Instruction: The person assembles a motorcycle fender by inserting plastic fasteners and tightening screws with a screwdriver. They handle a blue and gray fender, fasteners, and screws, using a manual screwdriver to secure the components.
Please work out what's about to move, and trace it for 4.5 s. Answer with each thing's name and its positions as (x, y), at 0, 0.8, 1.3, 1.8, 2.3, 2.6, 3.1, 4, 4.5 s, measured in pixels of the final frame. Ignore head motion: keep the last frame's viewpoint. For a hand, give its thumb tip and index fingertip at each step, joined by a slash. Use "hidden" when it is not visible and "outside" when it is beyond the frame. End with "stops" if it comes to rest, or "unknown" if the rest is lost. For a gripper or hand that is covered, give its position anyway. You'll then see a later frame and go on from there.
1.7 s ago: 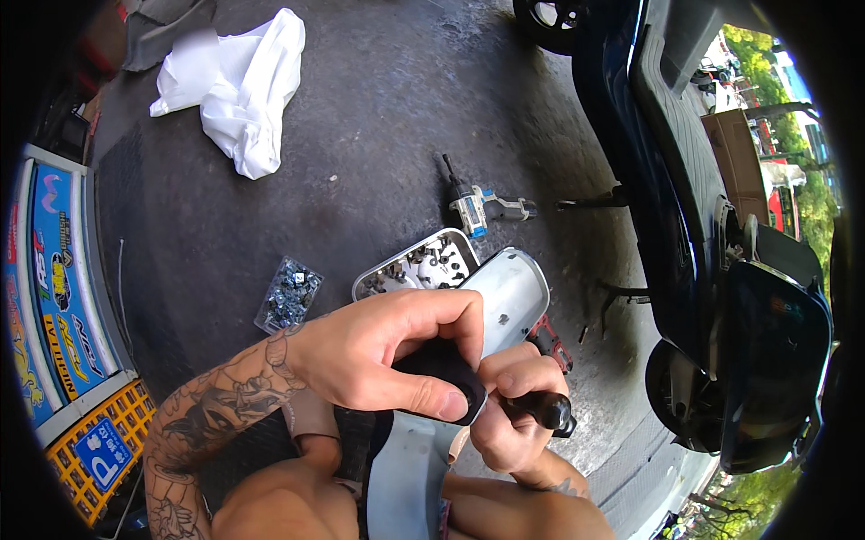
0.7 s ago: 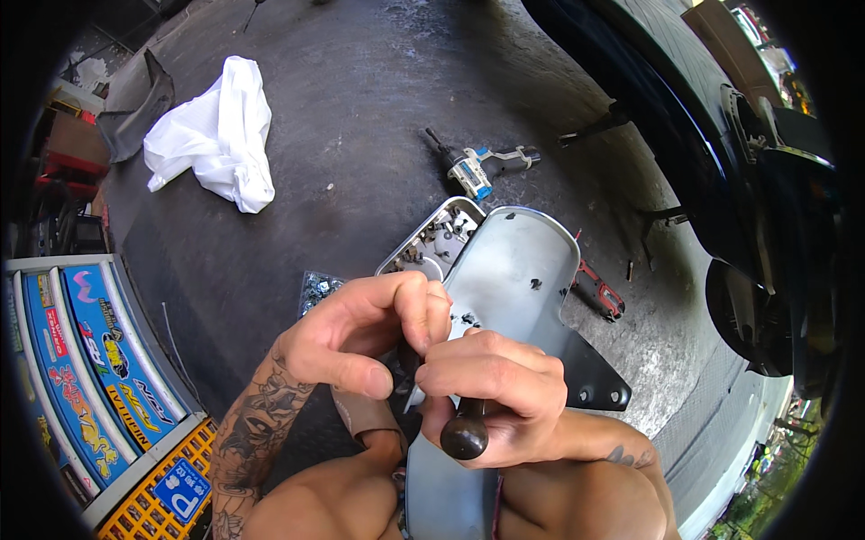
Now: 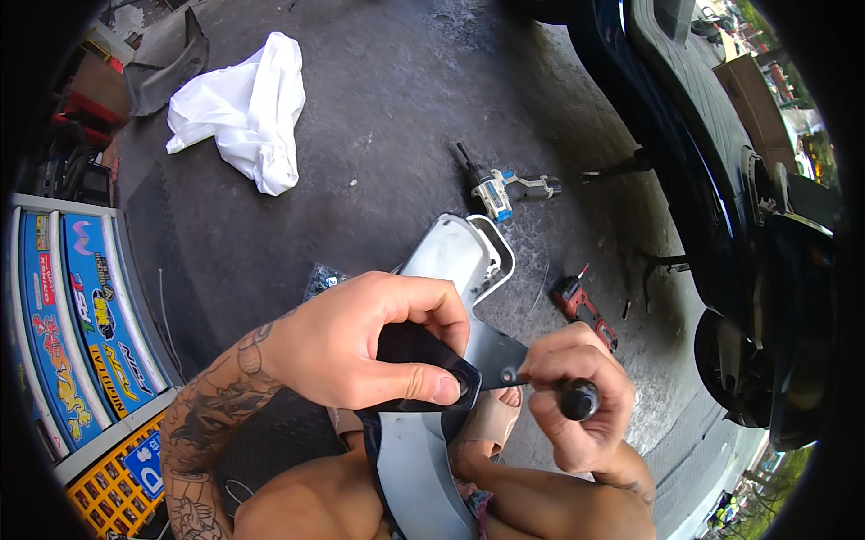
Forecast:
blue and gray motorcycle fender: (412, 378) (370, 438) (348, 436) (351, 433) (352, 433) (351, 432) (348, 432) (346, 439) (343, 439)
awl with dark wooden handle: (561, 391) (544, 390) (475, 364) (498, 369) (490, 352) (489, 360) (489, 389) (477, 404) (487, 401)
black round fastener grommet: (456, 389) (453, 414) (432, 415) (440, 414) (439, 413) (433, 409) (426, 409) (428, 411) (425, 404)
left hand: (452, 405)/(450, 359) (446, 410)/(440, 402) (416, 414)/(414, 407) (429, 412)/(430, 400) (427, 409)/(428, 399) (423, 405)/(419, 397) (413, 408)/(410, 397) (407, 409)/(412, 397) (422, 426)/(413, 398)
right hand: (523, 400)/(527, 370) (507, 423)/(520, 413) (443, 414)/(450, 381) (466, 412)/(473, 394) (458, 407)/(464, 379) (450, 407)/(463, 388) (433, 421)/(454, 401) (428, 431)/(448, 404) (448, 417)/(445, 396)

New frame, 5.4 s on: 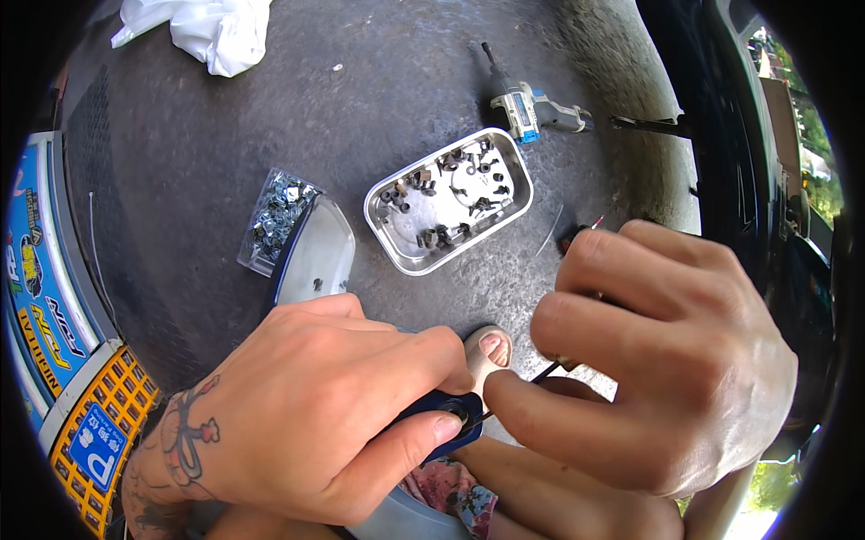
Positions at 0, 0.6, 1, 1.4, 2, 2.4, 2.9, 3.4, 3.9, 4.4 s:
blue and gray motorcycle fender: (324, 466) (324, 459) (328, 459) (325, 461) (334, 467) (339, 465) (337, 459) (338, 451) (339, 445) (331, 460)
awl with dark wooden handle: (565, 360) (567, 361) (583, 349) (569, 327) (553, 311) (529, 325) (548, 308) (534, 298) (511, 297) (521, 373)
black round fastener grommet: (454, 417) (465, 410) (470, 412) (447, 395) (473, 407) (469, 400) (450, 393) hidden hidden hidden
left hand: (425, 438)/(443, 399) (437, 429)/(449, 395) (435, 421)/(457, 398) (410, 409)/(436, 371) (436, 417)/(442, 387) (440, 406)/(436, 387) (433, 392)/(424, 380) (402, 414)/(413, 390) (411, 380)/(415, 354) (408, 385)/(408, 366)
right hand: (570, 432)/(525, 372) (554, 422)/(551, 374) (553, 402)/(575, 372) (517, 413)/(526, 362) (517, 405)/(534, 369) (515, 408)/(557, 377) (501, 411)/(528, 373) (483, 388)/(516, 364) (453, 381)/(490, 371) (489, 395)/(500, 376)

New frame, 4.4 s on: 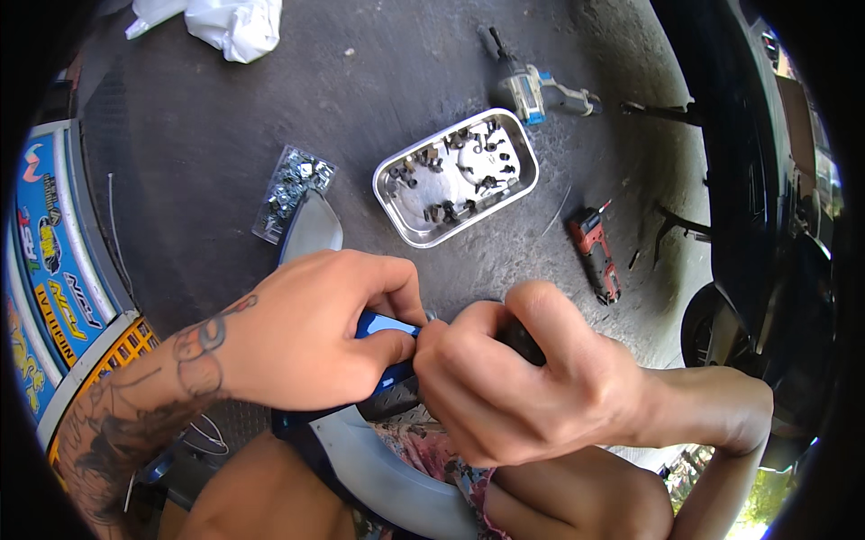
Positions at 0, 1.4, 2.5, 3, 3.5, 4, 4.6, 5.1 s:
blue and gray motorcycle fender: (324, 412) (303, 428) (307, 420) (316, 412) (321, 411) (321, 419) (313, 418) (322, 411)
awl with dark wooden handle: (507, 337) (511, 350) (507, 322) (504, 298) (571, 299) (477, 276) (476, 253) (502, 255)
black round fastener grommet: hidden (423, 386) (415, 366) (418, 359) (421, 353) (432, 364) (419, 364) (409, 364)
left hand: (401, 343)/(402, 327) (389, 381)/(382, 363) (383, 365)/(387, 344) (393, 357)/(406, 319) (380, 350)/(401, 331) (410, 366)/(415, 345) (407, 380)/(410, 321) (391, 385)/(400, 327)
right hand: (476, 357)/(486, 338) (476, 394)/(486, 362) (447, 377)/(471, 356) (441, 384)/(458, 358) (510, 382)/(498, 318) (487, 374)/(476, 325) (466, 379)/(464, 342) (466, 354)/(456, 322)

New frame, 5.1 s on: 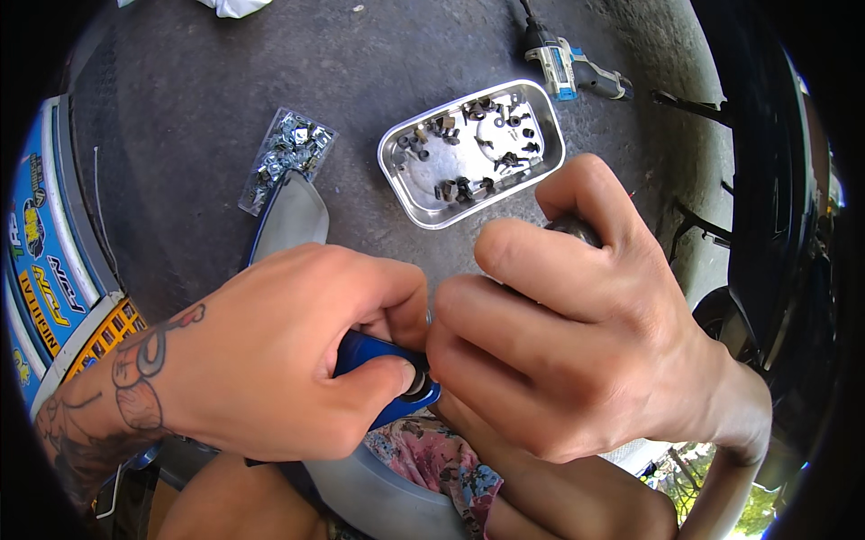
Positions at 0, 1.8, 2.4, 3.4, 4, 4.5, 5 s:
blue and gray motorcycle fender: (308, 432) (315, 446) (304, 443) (309, 431) (324, 432) (326, 434) (331, 431)
awl with dark wooden handle: (547, 254) hidden (535, 332) (538, 283) (510, 278) (447, 324) (386, 286)
black round fastener grommet: (415, 378) (448, 410) (444, 408) (412, 395) hidden hidden hidden
left hand: (392, 402)/(406, 332) (414, 410)/(417, 387) (420, 412)/(417, 375) (397, 403)/(406, 364) (410, 395)/(412, 359) (397, 390)/(414, 354) (354, 398)/(351, 373)
right hand: (490, 376)/(485, 340) (563, 385)/(607, 335) (506, 389)/(511, 346) (485, 376)/(501, 353) (477, 378)/(483, 345) (460, 397)/(464, 370) (426, 379)/(431, 353)

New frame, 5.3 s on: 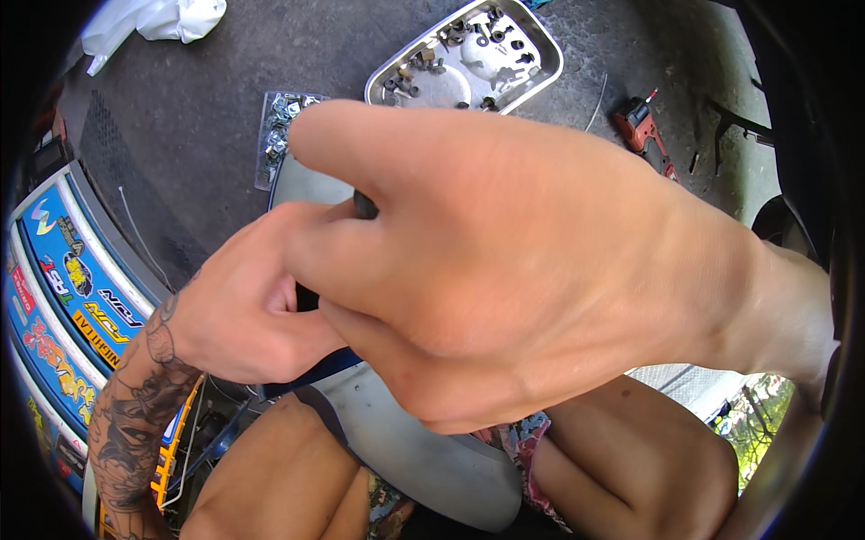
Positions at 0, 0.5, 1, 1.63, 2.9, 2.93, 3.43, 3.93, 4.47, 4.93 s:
blue and gray motorcycle fender: (331, 367) (323, 360) (223, 354) hidden hidden hidden hidden hidden hidden hidden
awl with dark wooden handle: (364, 211) (504, 81) hidden hidden hidden hidden hidden hidden hidden hidden
left hand: (398, 324)/(410, 275) (375, 335)/(354, 310) (208, 361)/(183, 336) unknown
right hand: (420, 305)/(413, 269) (470, 373)/(492, 339) unknown

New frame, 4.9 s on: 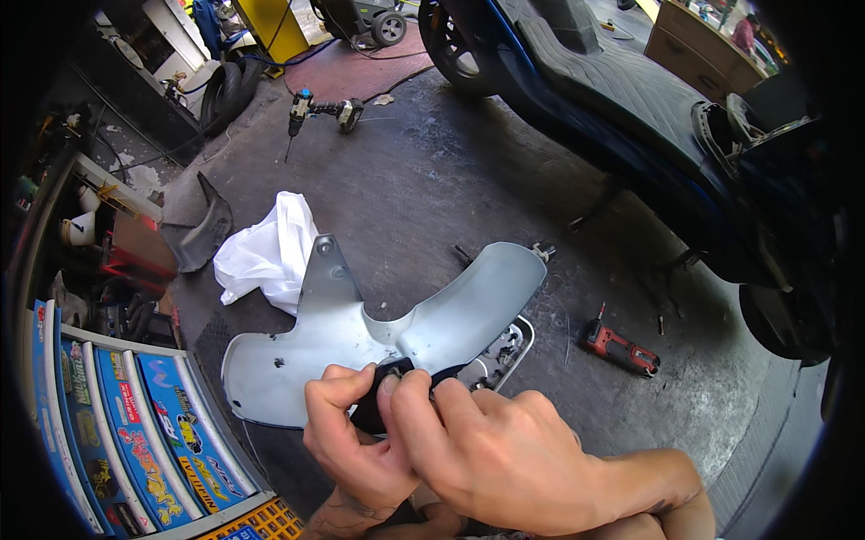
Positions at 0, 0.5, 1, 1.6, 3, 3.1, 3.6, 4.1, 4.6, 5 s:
blue and gray motorcycle fender: (372, 354) (395, 370) (419, 396) (466, 463) (415, 497) (422, 500) (429, 506) (433, 505) (449, 510) (463, 517)
awl with dark wooden handle: hidden hidden (480, 441) (412, 430) (494, 340) (481, 361) (429, 388) (437, 384) (453, 390) (523, 406)
black round fastener grommet: (399, 395) (399, 396) (399, 398) hidden (360, 362) (376, 369) (392, 370) (405, 373) (432, 379) (460, 403)
left hand: (401, 385)/(369, 384) (438, 383)/(386, 386) (398, 400)/(376, 395) (446, 426)/(427, 384) (354, 369)/(369, 360) (370, 370)/(386, 364) (391, 373)/(413, 368) (402, 367)/(424, 361) (428, 425)/(431, 375) (448, 425)/(461, 392)
right hand: (435, 423)/(426, 383) (406, 395)/(434, 399) (477, 456)/(428, 447) (471, 435)/(427, 408) (477, 359)/(451, 335) (455, 365)/(431, 354) (409, 391)/(408, 374) (425, 388)/(419, 359) (443, 392)/(440, 367) (512, 409)/(507, 400)

